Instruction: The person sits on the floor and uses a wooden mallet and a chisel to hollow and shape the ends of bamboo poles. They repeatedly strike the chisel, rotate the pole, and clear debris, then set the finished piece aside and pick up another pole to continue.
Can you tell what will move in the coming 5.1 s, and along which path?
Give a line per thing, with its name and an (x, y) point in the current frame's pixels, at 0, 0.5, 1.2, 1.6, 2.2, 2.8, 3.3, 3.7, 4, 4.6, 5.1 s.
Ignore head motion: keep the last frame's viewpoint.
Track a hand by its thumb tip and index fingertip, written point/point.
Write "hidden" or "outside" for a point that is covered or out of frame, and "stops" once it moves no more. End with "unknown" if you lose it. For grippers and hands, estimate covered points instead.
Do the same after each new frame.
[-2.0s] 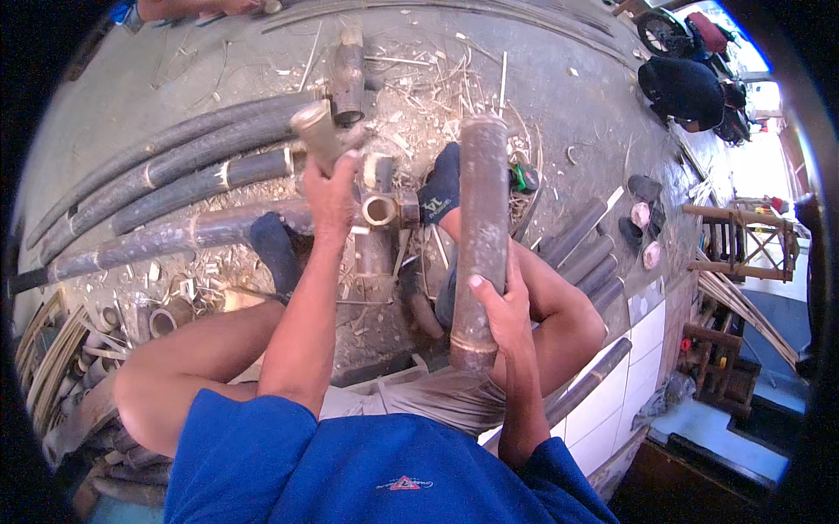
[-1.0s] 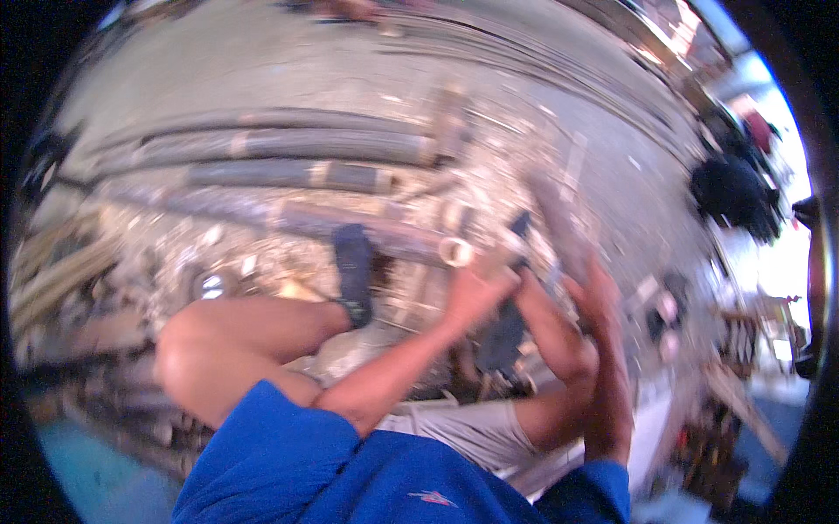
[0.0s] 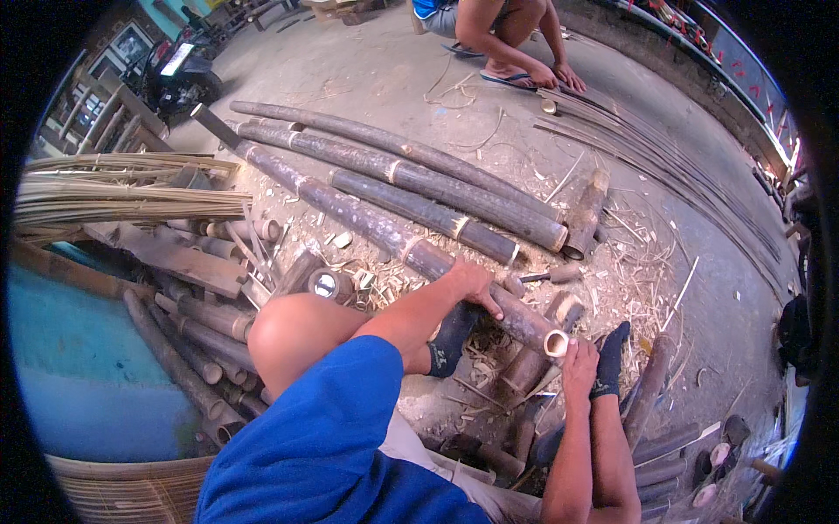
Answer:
long bamboo pole with a round hole: (400, 241) (394, 247) (390, 254) (405, 262) (405, 260) (410, 264) (408, 263) (409, 262) stops
curved carving knife with brown wooden handle: (526, 426) (526, 426) (526, 426) (542, 415) (529, 426) (534, 448) (530, 444) (539, 430) (526, 398) (564, 400) (540, 396)
left hand: (493, 321)/(485, 283) (487, 331)/(488, 292) (503, 354)/(519, 315) (502, 352)/(519, 313) (501, 352)/(520, 313) (505, 354)/(522, 314) (502, 351)/(521, 312) (509, 360)/(529, 317) (522, 371)/(540, 331) (547, 373)/(538, 335) (519, 370)/(527, 333)
right hand: (573, 344)/(581, 338) (574, 346)/(573, 348) (572, 346)/(569, 347) (534, 405)/(547, 406) (509, 421)/(530, 417) (539, 431)/(533, 427) (529, 428)/(521, 424) (530, 414)/(537, 408) (516, 380)/(521, 379) (544, 395)/(546, 397) (521, 398)/(530, 393)

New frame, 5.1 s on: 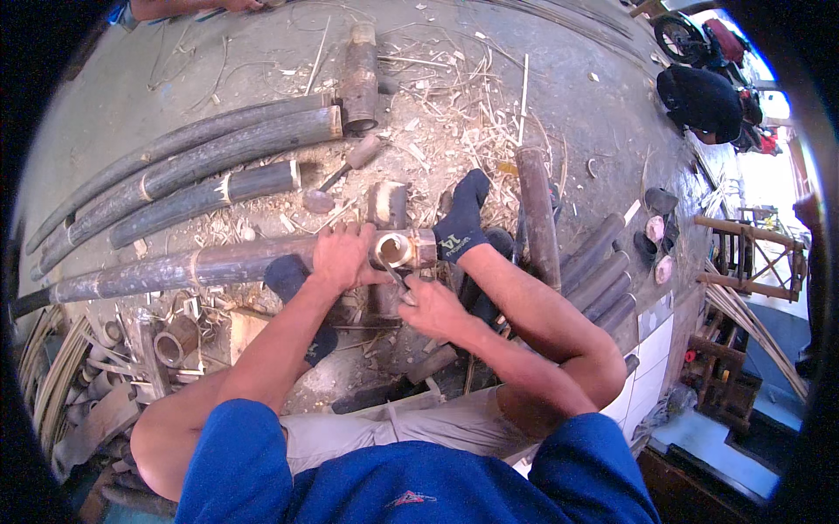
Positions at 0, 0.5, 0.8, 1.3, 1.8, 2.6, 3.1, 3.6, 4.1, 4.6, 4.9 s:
curved carving knife with brown wooden handle: (414, 303) (390, 293) (360, 292) (375, 301) (399, 304) (420, 297) (351, 259) (439, 277) (342, 206) (406, 202) (457, 239)
left hand: (384, 278)/(365, 237) (377, 272)/(368, 232) (372, 261)/(371, 228) (375, 262)/(368, 228) (398, 277)/(372, 234) (370, 280)/(353, 234) (356, 252)/(351, 233) (456, 220)/(450, 228) (325, 186)/(374, 182) (391, 167)/(420, 203) (473, 211)/(449, 253)
right hand: (403, 308)/(411, 293) (376, 294)/(384, 286) (360, 250)/(353, 256) (362, 272)/(357, 277) (385, 289)/(388, 293) (403, 297)/(412, 292) (376, 222)/(360, 229) (435, 241)/(421, 249) (313, 170)/(321, 170) (387, 152)/(390, 166) (478, 201)/(475, 203)

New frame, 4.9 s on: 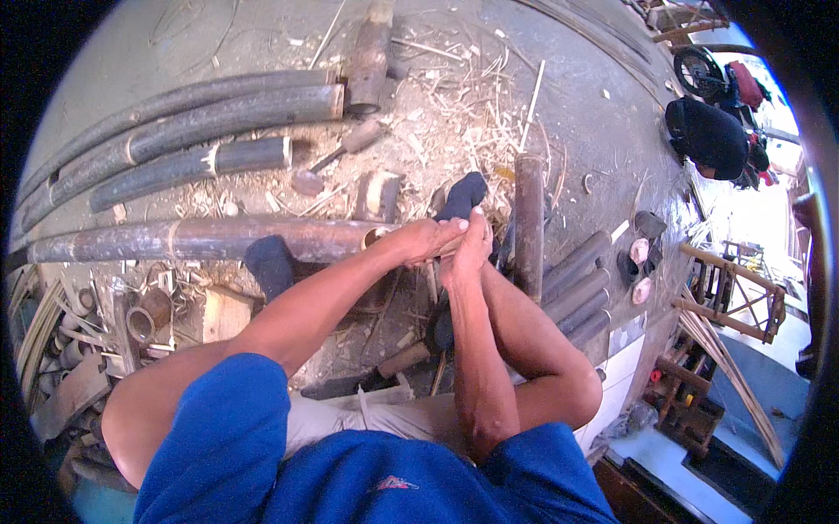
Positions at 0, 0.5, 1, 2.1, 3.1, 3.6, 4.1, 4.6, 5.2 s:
curved carving knife with brown wooden handle: (446, 238) (319, 230) (385, 185) (338, 209) (409, 189) (338, 195) (443, 229) (406, 188) (312, 262)
left hand: (467, 215)/(435, 252) (345, 232)/(345, 232) (381, 168)/(373, 186) (359, 237)/(329, 203) (402, 149)/(422, 180) (317, 182)/(362, 185) (455, 200)/(442, 234) (404, 158)/(393, 191) (329, 237)/(310, 226)
right hand: (472, 204)/(468, 204) (281, 218)/(281, 204) (374, 139)/(376, 138) (364, 316)/(375, 295) (405, 121)/(408, 107) (306, 175)/(311, 170) (466, 189)/(468, 188) (416, 140)/(419, 137) (270, 262)/(269, 245)

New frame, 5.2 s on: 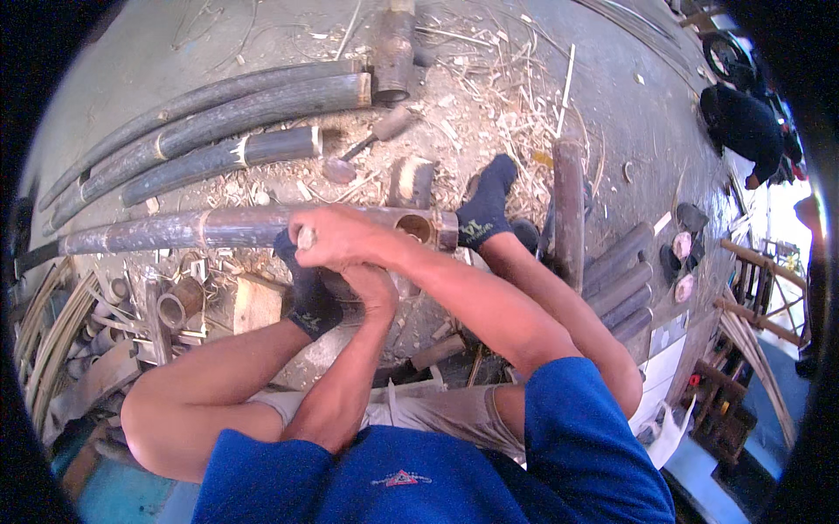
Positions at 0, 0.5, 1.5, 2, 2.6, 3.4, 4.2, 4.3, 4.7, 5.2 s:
carving knife with pale wooden handle: (429, 356) (429, 356) (429, 356) (429, 356) (429, 356) (429, 356) (422, 359) (422, 354) (449, 339) (462, 310)
curved carving knife with brown wooden handle: (343, 249) (428, 178) (406, 174) (413, 180) (474, 232) (346, 241) (320, 174) (307, 175) (311, 182) (311, 182)
left hand: (362, 224)/(342, 214) (414, 148)/(439, 185) (403, 169)/(395, 181) (389, 155)/(420, 177) (489, 216)/(468, 239) (348, 237)/(365, 224) (336, 182)/(318, 164) (326, 186)/(308, 171) (383, 223)/(373, 183) (388, 255)/(387, 202)
right hand: (298, 248)/(298, 231) (399, 129)/(396, 133) (393, 124)/(389, 129) (376, 129)/(383, 130) (510, 195)/(508, 200) (295, 240)/(298, 234) (417, 352)/(422, 336) (421, 352)/(426, 336) (439, 340)/(459, 338) (451, 291)/(456, 278)

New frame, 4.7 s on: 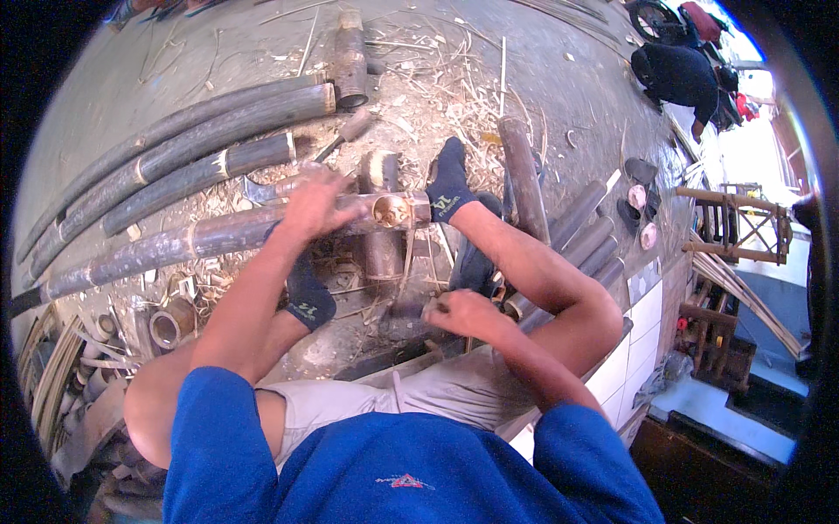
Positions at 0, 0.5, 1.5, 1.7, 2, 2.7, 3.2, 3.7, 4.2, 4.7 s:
carving knife with pale wooden handle: (439, 312) (448, 264) (428, 262) (449, 241) (441, 243) (401, 265) (364, 248) (346, 221) (349, 234) (383, 275)
left hand: (359, 213)/(345, 181) (367, 243)/(359, 196) (407, 228)/(371, 200) (409, 221)/(374, 199) (380, 238)/(360, 200) (364, 241)/(359, 195) (367, 224)/(362, 198) (365, 223)/(360, 201) (367, 218)/(362, 200) (386, 236)/(359, 196)
right hand: (430, 315)/(447, 311) (434, 252)/(435, 242) (408, 257)/(410, 246) (419, 242)/(416, 231) (412, 241)/(417, 234) (372, 263)/(376, 262) (356, 215)/(353, 226) (353, 185)/(346, 200) (354, 200)/(347, 212) (379, 247)/(381, 251)

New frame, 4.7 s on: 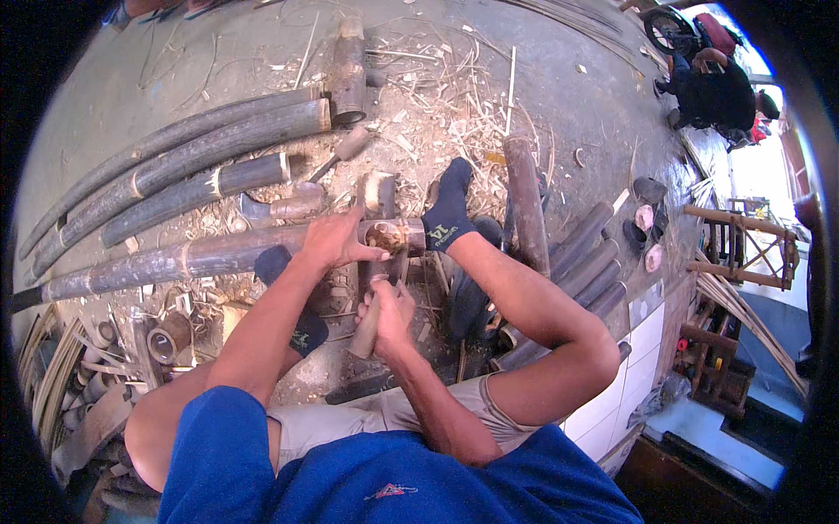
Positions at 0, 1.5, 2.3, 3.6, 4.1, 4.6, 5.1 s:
carving knife with pale wooden handle: (374, 308) (385, 306) (374, 300) (378, 276) (445, 267) (417, 182) (375, 183)
left hand: (381, 261)/(355, 218) (363, 263)/(356, 218) (381, 262)/(356, 217) (361, 253)/(351, 221) (418, 204)/(415, 184) (412, 152)/(429, 202) (357, 166)/(372, 192)
right hand: (372, 276)/(374, 278) (359, 275)/(361, 281) (367, 269)/(372, 276) (390, 234)/(370, 249) (427, 260)/(421, 254) (427, 141)/(428, 151) (359, 137)/(359, 152)

